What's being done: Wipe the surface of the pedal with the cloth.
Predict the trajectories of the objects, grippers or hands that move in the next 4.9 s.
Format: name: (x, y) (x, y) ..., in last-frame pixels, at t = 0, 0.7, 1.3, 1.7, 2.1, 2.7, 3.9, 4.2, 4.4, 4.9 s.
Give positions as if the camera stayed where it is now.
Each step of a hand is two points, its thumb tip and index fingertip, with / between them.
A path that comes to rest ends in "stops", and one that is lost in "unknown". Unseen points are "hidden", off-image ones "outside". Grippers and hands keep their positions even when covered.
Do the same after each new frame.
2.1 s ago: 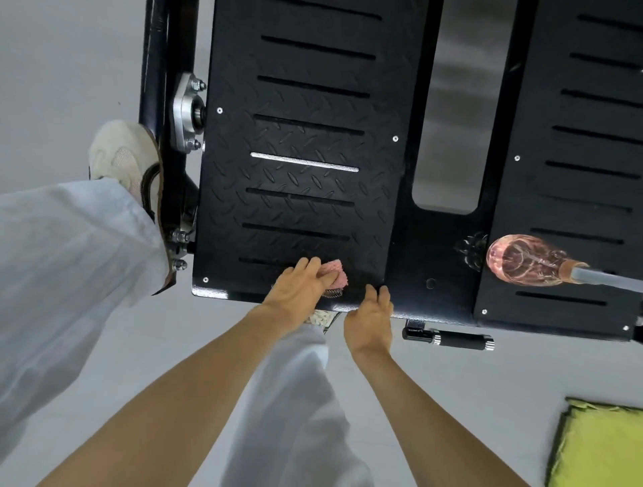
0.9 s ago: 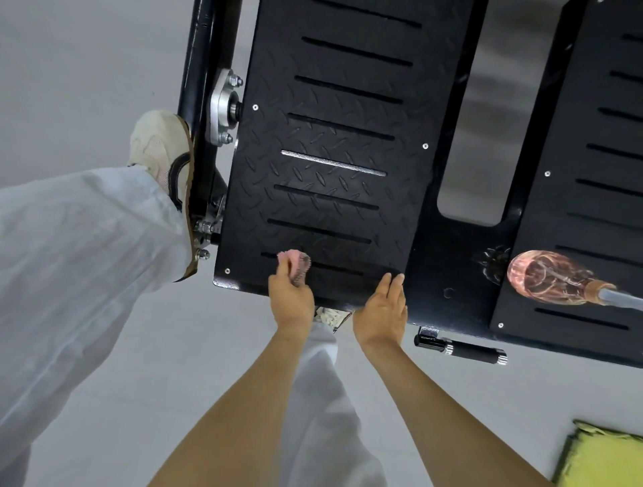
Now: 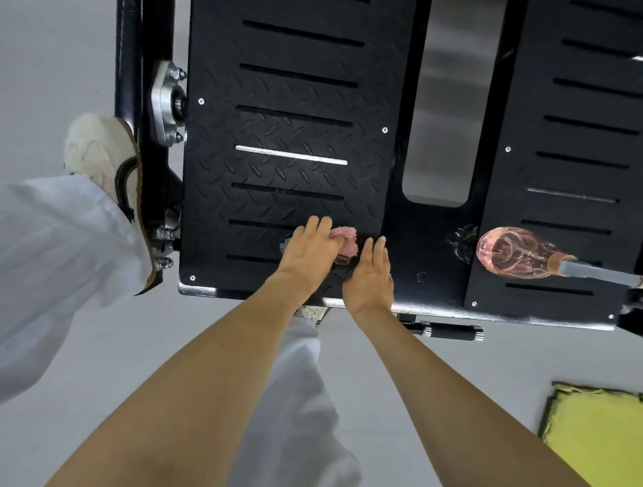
pink cloth with mesh backing: (341, 244) (235, 229) (324, 234) (327, 219) (346, 207) (239, 196) (347, 170) (327, 166) (275, 160) (247, 150)
left hand: (319, 250)/(338, 229) (205, 233)/(227, 211) (315, 252)/(310, 219) (322, 227)/(323, 223) (326, 216)/(340, 190) (208, 209)/(228, 177) (326, 180)/(349, 148) (302, 175)/(325, 142) (245, 169)/(273, 139) (239, 177)/(228, 136)
right hand: (353, 280)/(376, 235) (345, 274)/(360, 225) (352, 280)/(372, 233) (363, 264)/(373, 214) (361, 240)/(368, 186) (356, 251)/(361, 192) (359, 212)/(379, 173) (357, 208)/(374, 164) (356, 204)/(372, 158) (357, 211)/(365, 161)

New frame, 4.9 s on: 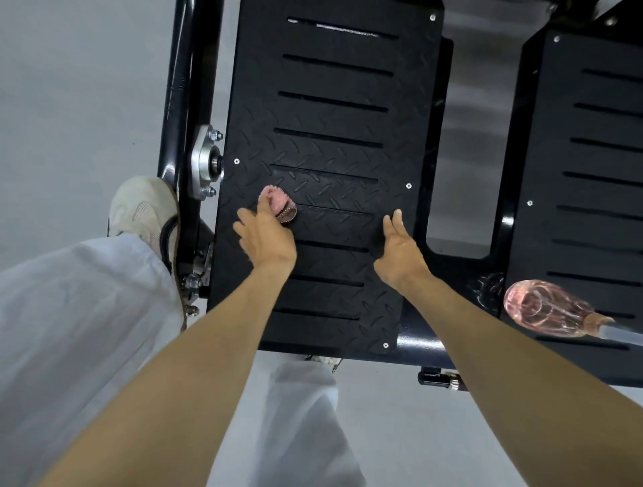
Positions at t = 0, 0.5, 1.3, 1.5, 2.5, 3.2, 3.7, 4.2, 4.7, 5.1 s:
pink cloth with mesh backing: (277, 205) (375, 216) (357, 187) (324, 183) (373, 186) (381, 145) (291, 134) (280, 125) (393, 140) (391, 114)
left hand: (269, 230)/(260, 192) (367, 240)/(365, 202) (334, 182)/(358, 163) (299, 180)/(325, 158) (359, 194)/(360, 170) (364, 156)/(377, 136) (266, 144)/(284, 125) (270, 147)/(271, 124) (395, 151)/(393, 139) (372, 122)/(392, 96)
right hand: (383, 262)/(389, 214) (387, 256)/(386, 215) (382, 213)/(408, 176) (364, 212)/(407, 164) (391, 207)/(415, 176) (376, 175)/(419, 138) (369, 168)/(411, 133) (369, 171)/(409, 134) (391, 173)/(410, 138) (394, 145)/(425, 117)

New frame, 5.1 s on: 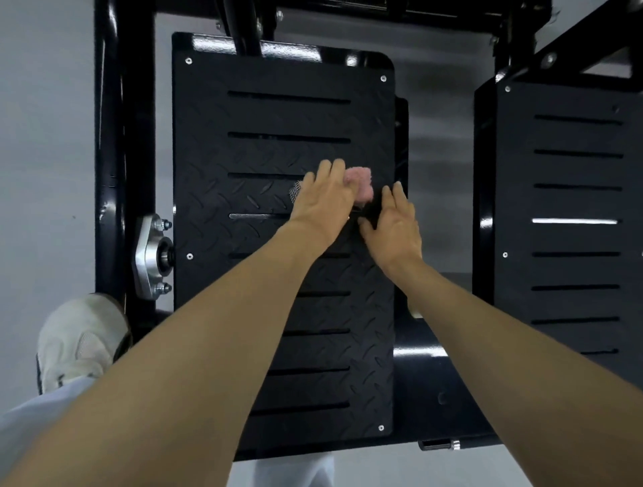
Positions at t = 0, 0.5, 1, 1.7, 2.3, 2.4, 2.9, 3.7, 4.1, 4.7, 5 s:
pink cloth with mesh backing: (355, 187) (303, 182) (235, 179) (354, 179) (330, 147) (313, 146) (238, 143) (371, 138) (362, 96) (252, 89) (229, 86)
left hand: (335, 198)/(353, 167) (272, 200)/(293, 163) (210, 201)/(219, 178) (338, 169)/(349, 153) (307, 148)/(319, 126) (285, 147)/(299, 128) (215, 169)/(216, 134) (367, 148)/(367, 125) (339, 118)/(358, 93) (223, 119)/(238, 90) (219, 123)/(224, 100)
right hand: (362, 217)/(390, 183) (327, 243)/(372, 170) (326, 243)/(373, 166) (331, 241)/(377, 167) (331, 243)/(376, 167) (331, 245)/(375, 167) (328, 244)/(374, 165) (335, 227)/(372, 165) (336, 234)/(376, 166) (326, 243)/(372, 165) (327, 243)/(373, 165)

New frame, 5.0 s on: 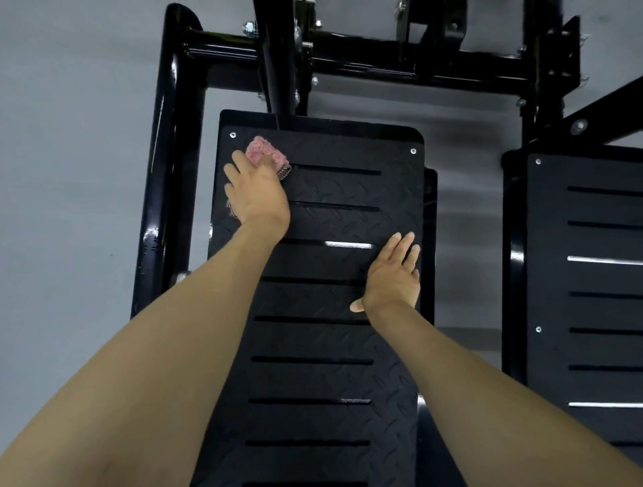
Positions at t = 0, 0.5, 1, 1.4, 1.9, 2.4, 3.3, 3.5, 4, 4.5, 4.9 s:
pink cloth with mesh backing: (267, 159) (377, 167) (430, 138) (347, 126) (233, 119) (214, 187) (202, 328) (199, 377) (196, 466) outside outside
left hand: (255, 192)/(261, 170) (369, 192)/(374, 161) (399, 158)/(429, 127) (317, 158)/(346, 111) (213, 161)/(220, 113) (209, 223)/(205, 193) (203, 368)/(195, 339) (204, 413)/(183, 376) outside outside outside
right hand: (351, 307)/(401, 234) (358, 300)/(403, 235) (362, 291)/(406, 234) (359, 300)/(404, 235) (348, 303)/(402, 236) (351, 308)/(400, 233) (273, 389)/(305, 347) (261, 412)/(289, 367) (262, 471)/(283, 420) outside/(298, 455) outside/(319, 473)

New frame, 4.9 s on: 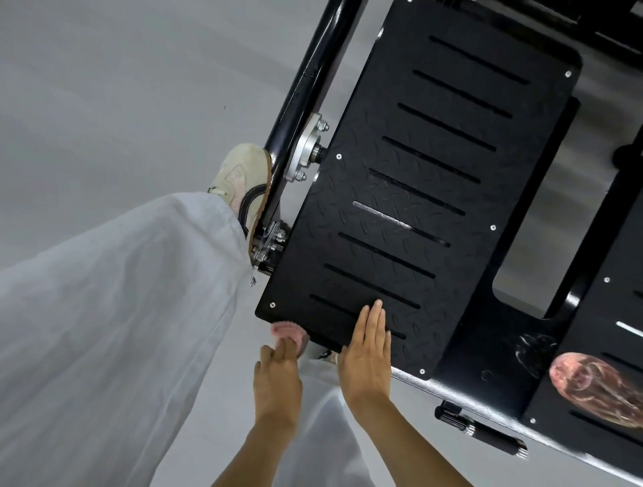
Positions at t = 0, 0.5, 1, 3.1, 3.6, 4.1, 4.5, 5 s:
pink cloth with mesh backing: (289, 336) (293, 313) (418, 371) (551, 168) (549, 174) (547, 180) (493, 282) (448, 370)
left hand: (281, 377)/(289, 347) (290, 349)/(292, 325) (396, 395)/(415, 359) (514, 166)/(549, 163) unknown
right hand: (344, 359)/(368, 315) (374, 365)/(395, 326) (439, 413)/(466, 372) (445, 263)/(517, 255) unknown

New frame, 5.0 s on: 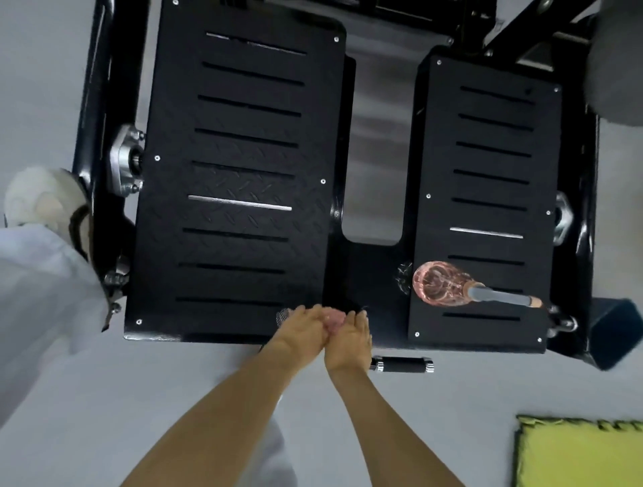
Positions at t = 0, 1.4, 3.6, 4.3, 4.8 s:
pink cloth with mesh backing: (329, 319) (333, 354) (576, 289) (555, 253) (552, 264)
clear pink spray bottle: (443, 285) (443, 285) (573, 248) (466, 184) (451, 223)
left hand: (315, 337)/(335, 318) (273, 344)/(296, 321) outside (528, 133)/(514, 115) (504, 175)/(493, 158)
right hand: (339, 332)/(357, 308) (314, 358)/(328, 343) (591, 230)/(565, 236) (542, 216)/(548, 238) (551, 231)/(540, 247)

